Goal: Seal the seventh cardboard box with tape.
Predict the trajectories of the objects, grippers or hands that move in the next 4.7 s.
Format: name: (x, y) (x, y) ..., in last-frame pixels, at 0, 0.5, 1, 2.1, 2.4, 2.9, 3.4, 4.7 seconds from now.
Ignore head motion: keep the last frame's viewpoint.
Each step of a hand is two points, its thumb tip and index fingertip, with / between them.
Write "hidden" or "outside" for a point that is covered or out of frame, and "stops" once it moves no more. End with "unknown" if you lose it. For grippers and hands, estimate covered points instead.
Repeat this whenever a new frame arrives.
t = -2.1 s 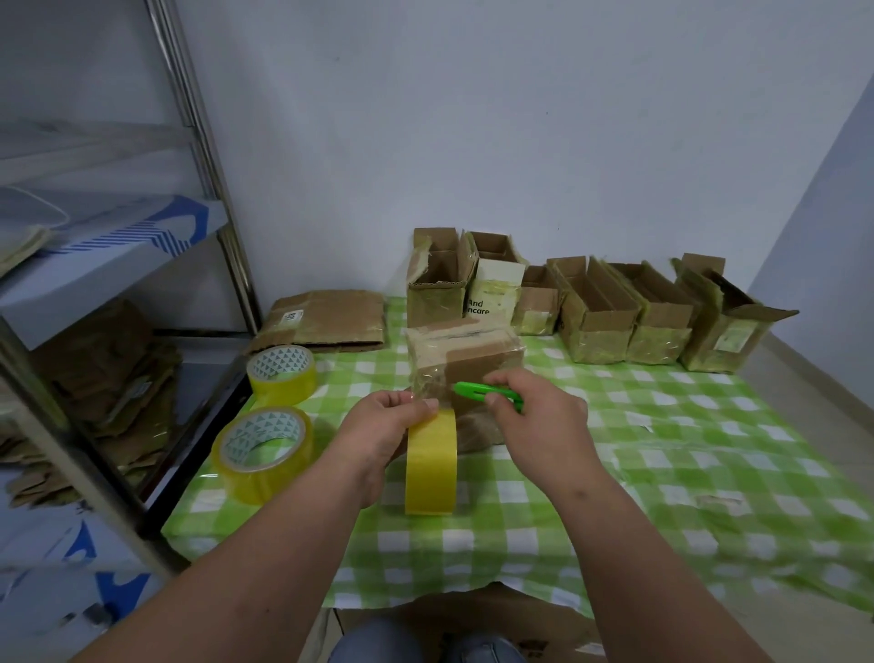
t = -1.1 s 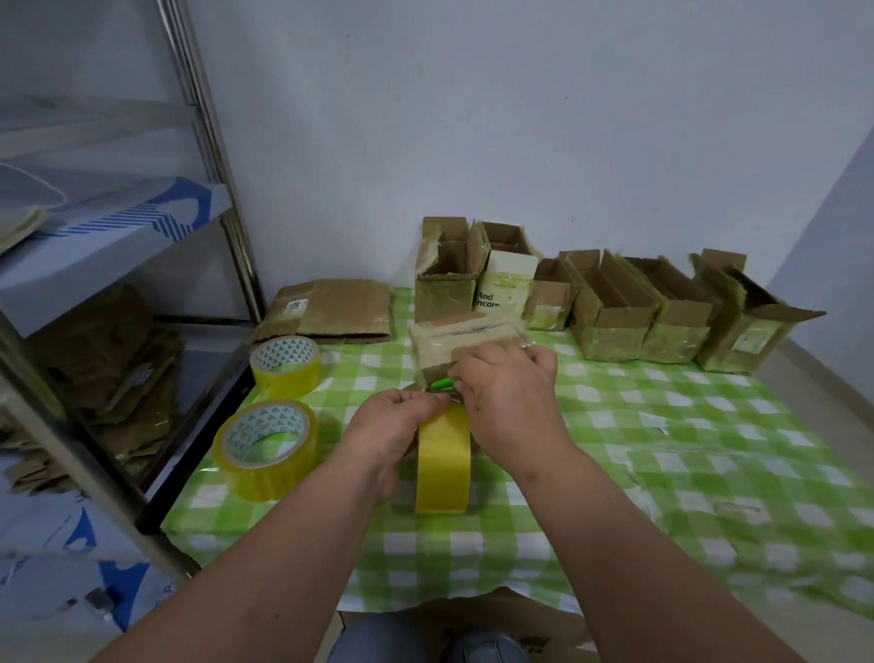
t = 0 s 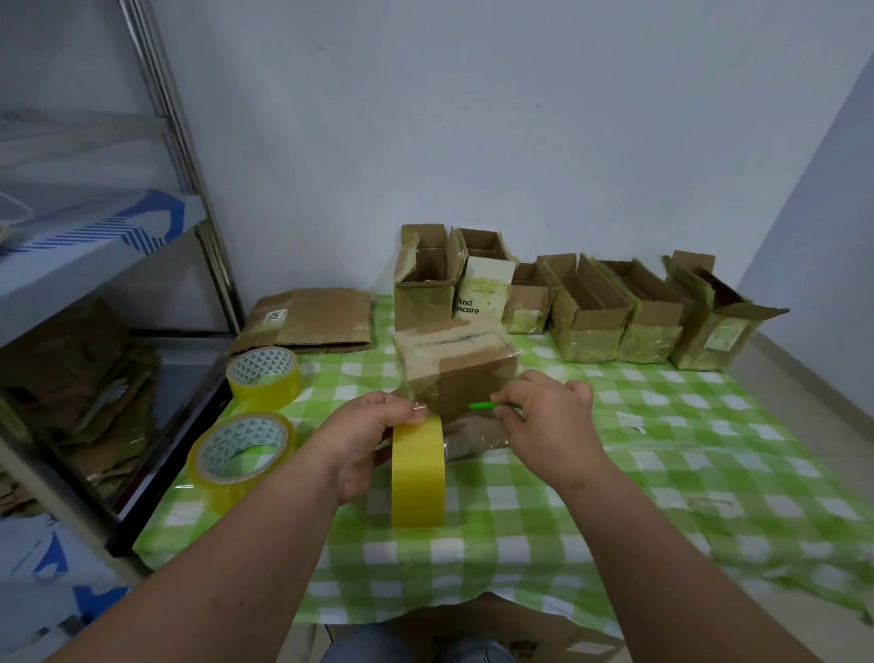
yellow tape roll: (418, 473) (414, 474) (416, 476) (502, 412) (487, 420) (486, 450) (488, 459) (496, 493)
green utility knife: (486, 406) hidden hidden (527, 452) stops
small taped cardboard box: (456, 379) (456, 379) (456, 379) (448, 378) (429, 376) (412, 390) (434, 388) (452, 394)
left hand: (424, 422)/(410, 412) (427, 430)/(422, 415) (431, 426)/(421, 408) (422, 381)/(424, 342) (384, 363)/(393, 324) (400, 353)/(368, 329) (424, 348)/(394, 340) (477, 406)/(465, 419)
right hand: (498, 399)/(488, 396) (502, 418)/(499, 400) (423, 413)/(428, 414) (519, 354)/(516, 362) (486, 356)/(486, 366) (489, 380)/(489, 390) (484, 390)/(485, 398) (490, 408)/(477, 405)

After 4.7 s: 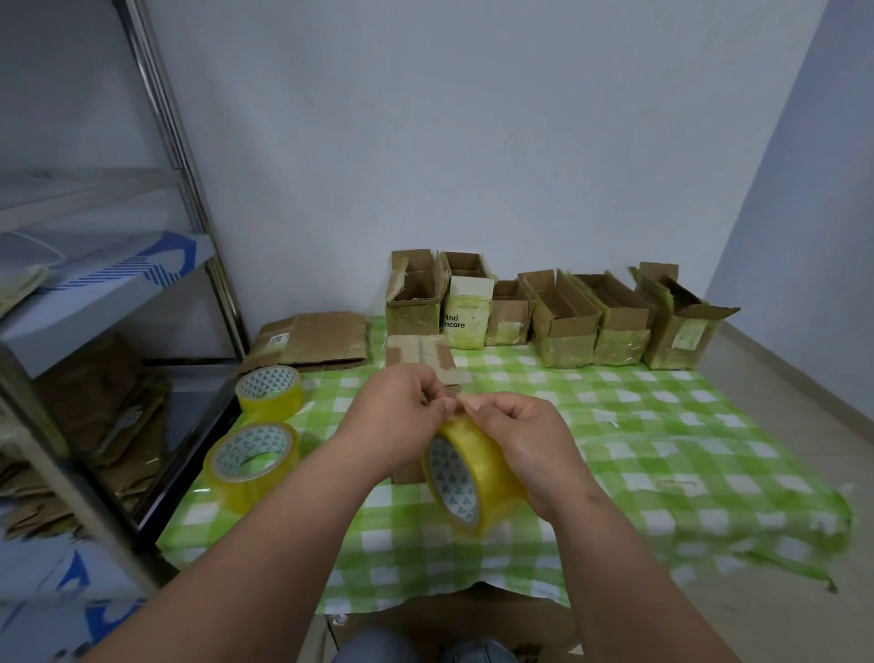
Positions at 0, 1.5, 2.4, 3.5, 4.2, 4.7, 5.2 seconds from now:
yellow tape roll: (472, 473) (527, 394) (502, 426) (497, 429) (488, 435) (469, 447) (484, 442)
small taped cardboard box: (422, 376) (422, 376) (422, 376) (421, 396) (417, 402) stops
left hand: (454, 400)/(444, 411) (353, 372)/(349, 380) (379, 403)/(365, 423) (395, 417)/(401, 384) (380, 406)/(393, 388) (401, 410)/(394, 394) (400, 405)/(397, 390)
right hand: (464, 399)/(454, 398) (497, 347)/(509, 368) (465, 376)/(487, 394) (453, 399)/(462, 392) (442, 394)/(461, 402) (432, 397)/(457, 397) (439, 399)/(457, 396)

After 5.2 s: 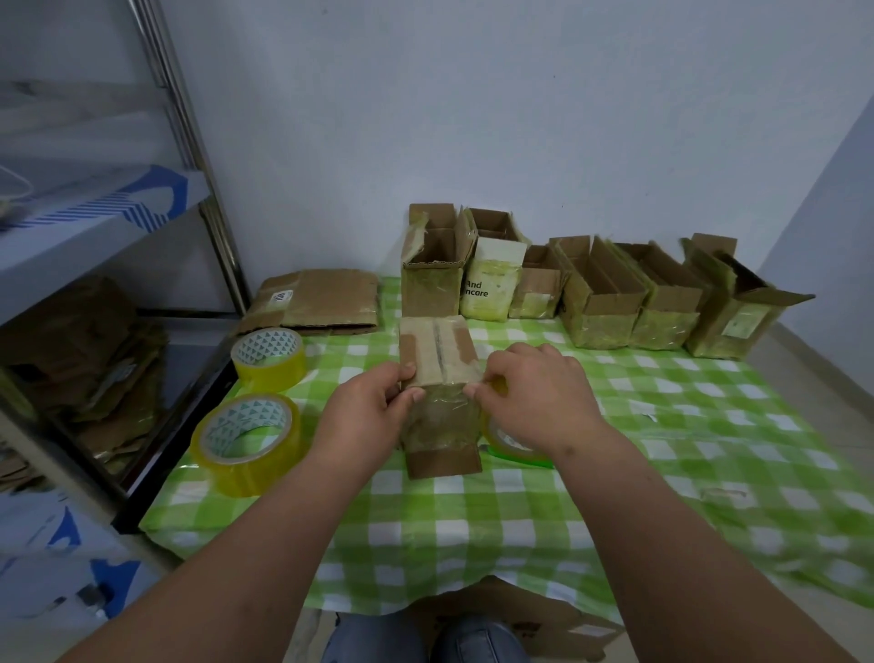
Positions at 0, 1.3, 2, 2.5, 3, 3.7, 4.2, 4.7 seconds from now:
yellow tape roll: (512, 435) (438, 464) (437, 473) (436, 467) stops
green utility knife: (524, 459) (524, 459) (524, 459) (507, 450) (524, 428) (437, 390) (417, 391) (456, 383)
small taped cardboard box: (441, 394) (453, 379) (452, 379) (447, 360) stops
left hand: (417, 385)/(414, 367) (416, 377)/(402, 335) (408, 355)/(399, 379) (419, 400)/(406, 368) (421, 392)/(411, 412) (420, 396)/(415, 410) (418, 396)/(409, 409) (417, 393)/(404, 407)
right hand: (463, 383)/(482, 378) (446, 457)/(444, 416) (444, 453)/(447, 420) (520, 442)/(514, 418) (520, 429)/(523, 427) (457, 388)/(432, 376) (432, 387)/(415, 379) (477, 381)/(458, 372)

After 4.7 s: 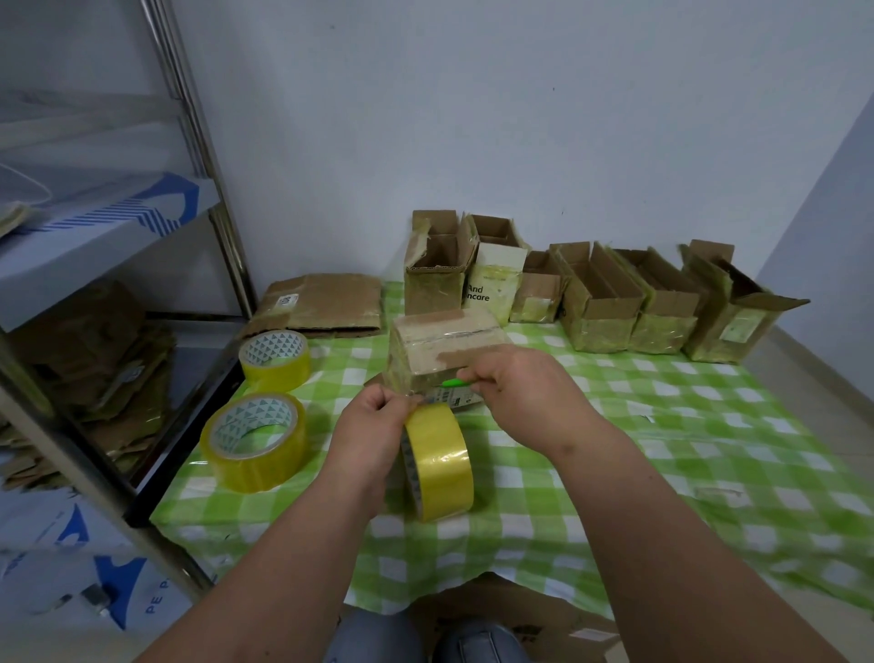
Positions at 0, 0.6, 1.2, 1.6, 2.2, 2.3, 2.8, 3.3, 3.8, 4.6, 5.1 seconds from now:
yellow tape roll: (438, 462) (440, 461) (437, 461) (438, 463) (442, 474) (442, 475) (443, 480) (447, 480) (444, 476) (444, 457) (451, 464)
green utility knife: (456, 383) (427, 388) (488, 410) (499, 421) (516, 437) stops
left hand: (419, 393)/(406, 406) (419, 395)/(412, 403) (419, 387)/(408, 407) (415, 396)/(418, 406) (417, 399)/(417, 414) (418, 397)/(416, 412) (429, 403)/(434, 393) (427, 407)/(428, 408) (424, 402)/(426, 419) (373, 383)/(369, 365) (405, 348)/(391, 313)
right hand: (477, 381)/(459, 373) (447, 386)/(428, 380) (504, 410)/(492, 396) (468, 392)/(460, 395) (443, 391)/(441, 405) (446, 388)/(442, 404) (450, 385)/(450, 376) (454, 389)/(466, 384) (440, 400)/(444, 403) (403, 480)/(431, 477) (488, 332)/(501, 315)

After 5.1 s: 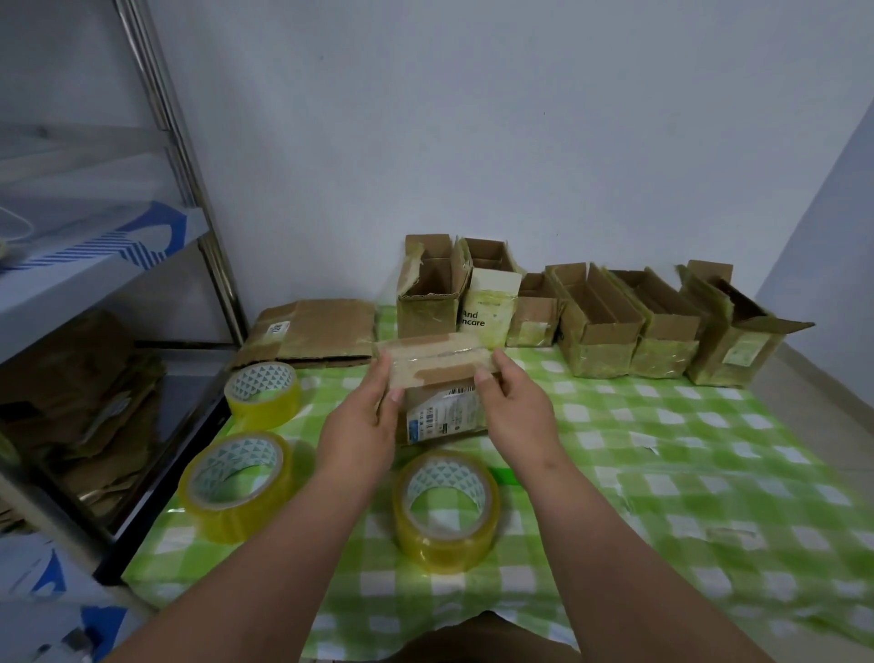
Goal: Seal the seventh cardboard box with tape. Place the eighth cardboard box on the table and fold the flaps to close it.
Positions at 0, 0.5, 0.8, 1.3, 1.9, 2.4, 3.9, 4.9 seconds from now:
small taped cardboard box: (437, 388) (436, 403) (437, 402) (435, 405) (432, 402) (435, 406) (484, 369) (535, 337)
left hand: (395, 384)/(381, 346) (385, 368)/(378, 370) (393, 370)/(366, 342) (422, 379)/(396, 345) (409, 375)/(382, 337) (395, 373)/(369, 351) (435, 385)/(435, 354) (504, 359)/(486, 333)
right hand: (481, 365)/(495, 345) (483, 386)/(482, 373) (481, 379)/(481, 343) (461, 374)/(461, 343) (456, 376)/(474, 341) (473, 365)/(479, 352) (526, 374)/(540, 347) (553, 348)/(574, 331)

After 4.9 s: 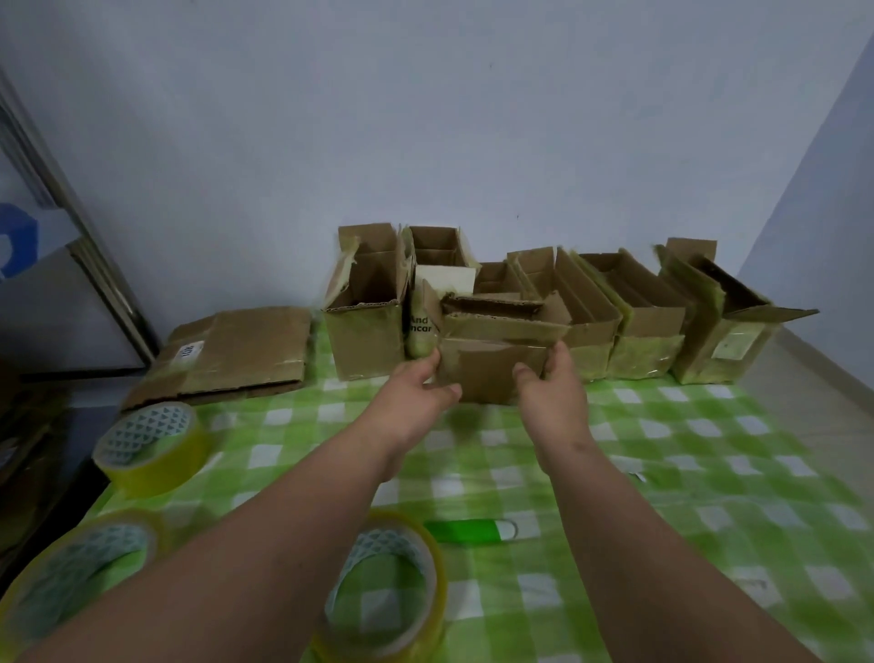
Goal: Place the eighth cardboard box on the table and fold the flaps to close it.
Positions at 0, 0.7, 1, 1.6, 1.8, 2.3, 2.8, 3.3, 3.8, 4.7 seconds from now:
cardboard box with white shipping label: (228, 355) (228, 355) (228, 355) (229, 350) (224, 344) (177, 281) (220, 335) (312, 426) (337, 426) (365, 432)
left hand: (457, 382)/(436, 346) (337, 409)/(333, 360) (243, 395)/(245, 367) (225, 385)/(225, 376) (221, 380)/(217, 370) (130, 292)/(44, 196) (123, 334)/(74, 288) (186, 393)/(152, 362) (223, 387)/(190, 350) (276, 399)/(274, 387)
right hand: (517, 360)/(543, 336) (422, 407)/(421, 371) (314, 401)/(305, 378) (286, 385)/(274, 376) (284, 361)/(273, 360) (267, 286)/(261, 293) (328, 311)/(321, 318) (442, 358)/(453, 321) (442, 374)/(468, 341) (395, 395)/(441, 345)

